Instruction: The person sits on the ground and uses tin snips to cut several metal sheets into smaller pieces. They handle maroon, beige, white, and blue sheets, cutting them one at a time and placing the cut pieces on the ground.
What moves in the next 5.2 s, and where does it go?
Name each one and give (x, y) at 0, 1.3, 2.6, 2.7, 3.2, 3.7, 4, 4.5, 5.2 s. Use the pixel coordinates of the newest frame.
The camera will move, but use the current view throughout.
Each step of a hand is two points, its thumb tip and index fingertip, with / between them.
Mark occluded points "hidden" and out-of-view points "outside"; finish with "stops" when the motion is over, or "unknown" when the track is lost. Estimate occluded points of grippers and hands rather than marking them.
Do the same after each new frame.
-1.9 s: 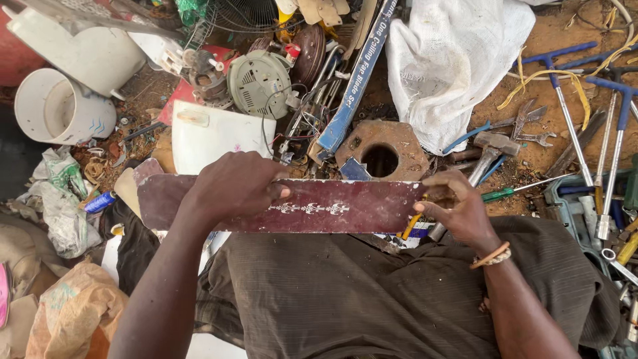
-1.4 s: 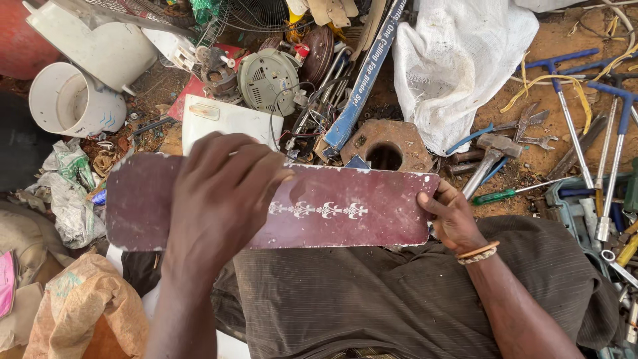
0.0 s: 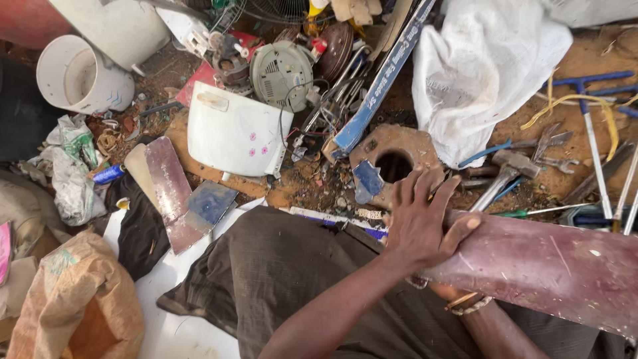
maroon fan blade with white ornament: (558, 271) (385, 169) (162, 176) (166, 169) stops
maroon blade end piece with holes: hidden hidden (420, 215) (418, 217) (415, 234) (433, 205) (433, 207) (421, 213) (449, 206)
left hand: (475, 220)/(454, 175) (349, 136)/(355, 137) (202, 196)/(210, 191) (315, 202)/(322, 196) (376, 192)/(408, 196) (415, 174)/(416, 173) (429, 203)/(412, 176) (398, 203)/(400, 202) (376, 181)/(376, 189)
right hand: (445, 231)/(437, 218) (446, 261)/(432, 226) (429, 220)/(424, 199) (428, 224)/(423, 200) (410, 244)/(416, 227) (425, 217)/(432, 199) (413, 227)/(418, 205) (410, 230)/(408, 221) (487, 187)/(432, 183)

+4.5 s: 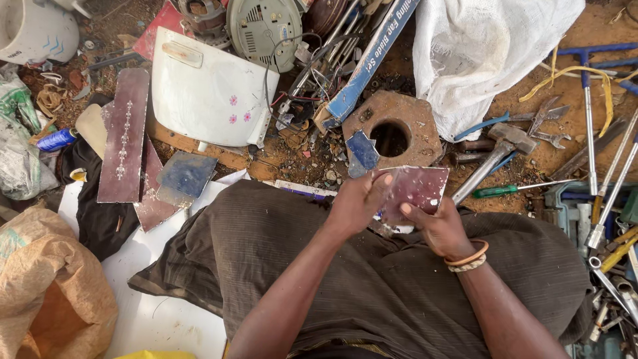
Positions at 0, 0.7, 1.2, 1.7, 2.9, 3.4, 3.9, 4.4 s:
maroon blade end piece with holes: (411, 193) (443, 189) (419, 206) (418, 214) (438, 206) (436, 202) (434, 199) (403, 182)
jagged maroon metal scrap: hidden hidden hidden hidden hidden hidden (407, 183) (361, 147)
left hand: (388, 182)/(389, 181) (365, 158)/(364, 167) (416, 157)/(406, 185) (425, 155)/(447, 150) (450, 156)/(455, 145) (471, 180)/(458, 156) (410, 177)/(402, 174) (414, 196)/(387, 169)
right hand: (398, 210)/(395, 200) (486, 170)/(426, 163) (438, 183)/(429, 202) (423, 193)/(416, 184) (441, 176)/(422, 180) (475, 168)/(460, 178) (452, 168)/(437, 182) (412, 179)/(408, 173)

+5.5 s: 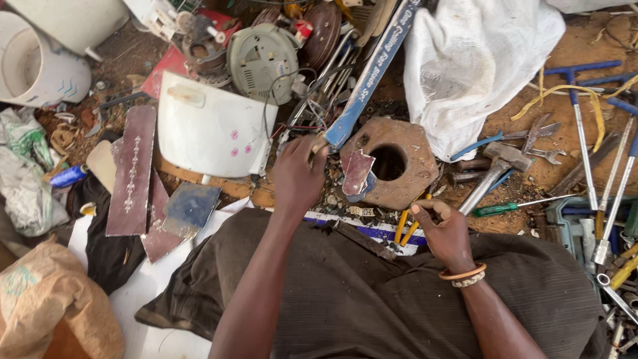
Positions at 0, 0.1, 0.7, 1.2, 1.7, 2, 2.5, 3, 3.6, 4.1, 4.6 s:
beige fan blade: hidden hidden hidden (380, 36) (301, 134) (271, 116) (350, 102) (546, 168) (562, 287) (547, 273) (366, 97)
left hand: (317, 160)/(313, 152) (352, 110)/(348, 101) (359, 37)/(361, 34) (341, 145)/(348, 146) (315, 152)/(350, 131) (356, 146)/(371, 159) (391, 153)/(406, 179) (439, 183)/(435, 202) (472, 286)/(480, 213) (444, 257)/(465, 227) (370, 119)/(373, 122)
right hand: (413, 210)/(416, 205) (415, 208)/(417, 205) (393, 213)/(394, 212) (401, 195)/(395, 182) (408, 234)/(396, 209) (393, 234)/(387, 223) (386, 247)/(380, 225) (447, 221)/(423, 203) (471, 218)/(440, 195) (444, 214)/(427, 189) (427, 236)/(418, 201)

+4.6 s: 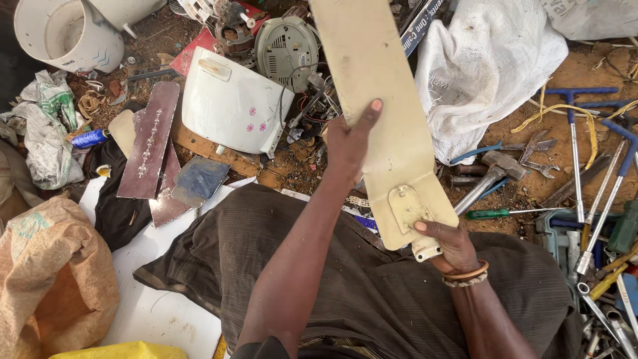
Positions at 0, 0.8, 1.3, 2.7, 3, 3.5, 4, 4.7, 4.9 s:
beige fan blade: (377, 90) (531, 276) (401, 126) (522, 271) (392, 123) (510, 264) (374, 101) (367, 108) (344, 127)
left hand: (378, 106)/(380, 113) (460, 244)/(478, 217) (374, 94)/(373, 104) (474, 248)/(488, 211) (374, 103)/(385, 108) (468, 234)/(487, 214) (371, 102)/(383, 117) (352, 101)/(366, 103) (349, 124)/(358, 127)
right hand: (418, 226)/(415, 195) (470, 211)/(463, 192) (436, 247)/(433, 194) (446, 199)/(446, 179) (431, 249)/(431, 191) (444, 196)/(439, 176) (443, 212)/(441, 181) (422, 230)/(418, 198) (424, 223)/(419, 195)

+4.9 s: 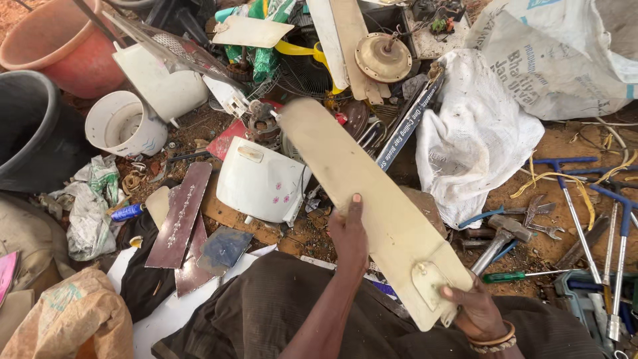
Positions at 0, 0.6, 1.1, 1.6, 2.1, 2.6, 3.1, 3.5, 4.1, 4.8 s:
beige fan blade: (359, 199) (330, 162) (341, 150) (332, 161) (381, 179) (288, 205) (88, 270) (163, 218) (196, 226) (196, 226)
beige blade end piece with bracket: hidden hidden hidden hidden hidden (417, 299) (428, 277) (437, 283) (407, 288) (409, 297)
left hand: (363, 197)/(371, 199) (353, 208)/(358, 217) (378, 232)/(380, 243) (351, 203)/(353, 213) (383, 252)/(383, 254) (314, 223)/(316, 249) (143, 291)/(136, 295) (154, 237)/(125, 236) (375, 249)/(404, 262) (385, 275)/(409, 285)
right hand: (443, 290)/(434, 261) (425, 286)/(421, 266) (429, 290)/(426, 263) (427, 304)/(416, 282) (418, 285)/(414, 268) (421, 311)/(412, 292) (438, 281)/(432, 277) (447, 280)/(438, 268) (410, 294)/(404, 270) (397, 313)/(401, 282)

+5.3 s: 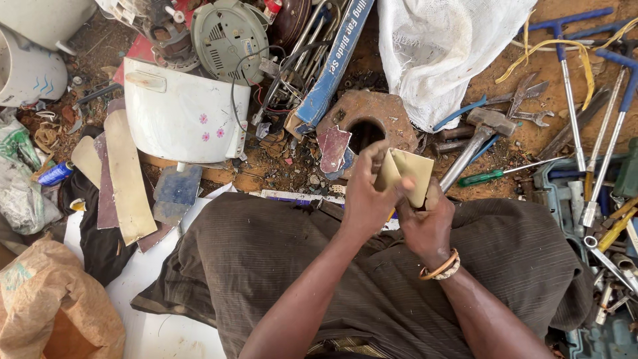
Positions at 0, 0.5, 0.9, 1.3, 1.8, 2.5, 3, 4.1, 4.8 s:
beige blade end piece with bracket: (407, 177) (401, 199) (372, 232) (380, 204) (391, 197) (371, 190) (391, 206) hidden hidden
small beige metal strip: hidden hidden hidden hidden (351, 175) (327, 149) stops
left hand: (408, 185)/(385, 157) (408, 206)/(386, 164) (361, 178)/(375, 198) (359, 198)/(358, 192) (347, 162)/(353, 172) (371, 180)/(367, 171) (388, 170)/(372, 200) (429, 190)/(434, 144) (439, 186)/(444, 140)
right hand: (399, 196)/(406, 184) (381, 226)/(378, 207) (380, 254)/(365, 206) (376, 225)/(375, 214) (388, 209)/(380, 193) (374, 216)/(382, 170) (409, 186)/(397, 208) (443, 186)/(428, 176) (448, 180)/(423, 177)

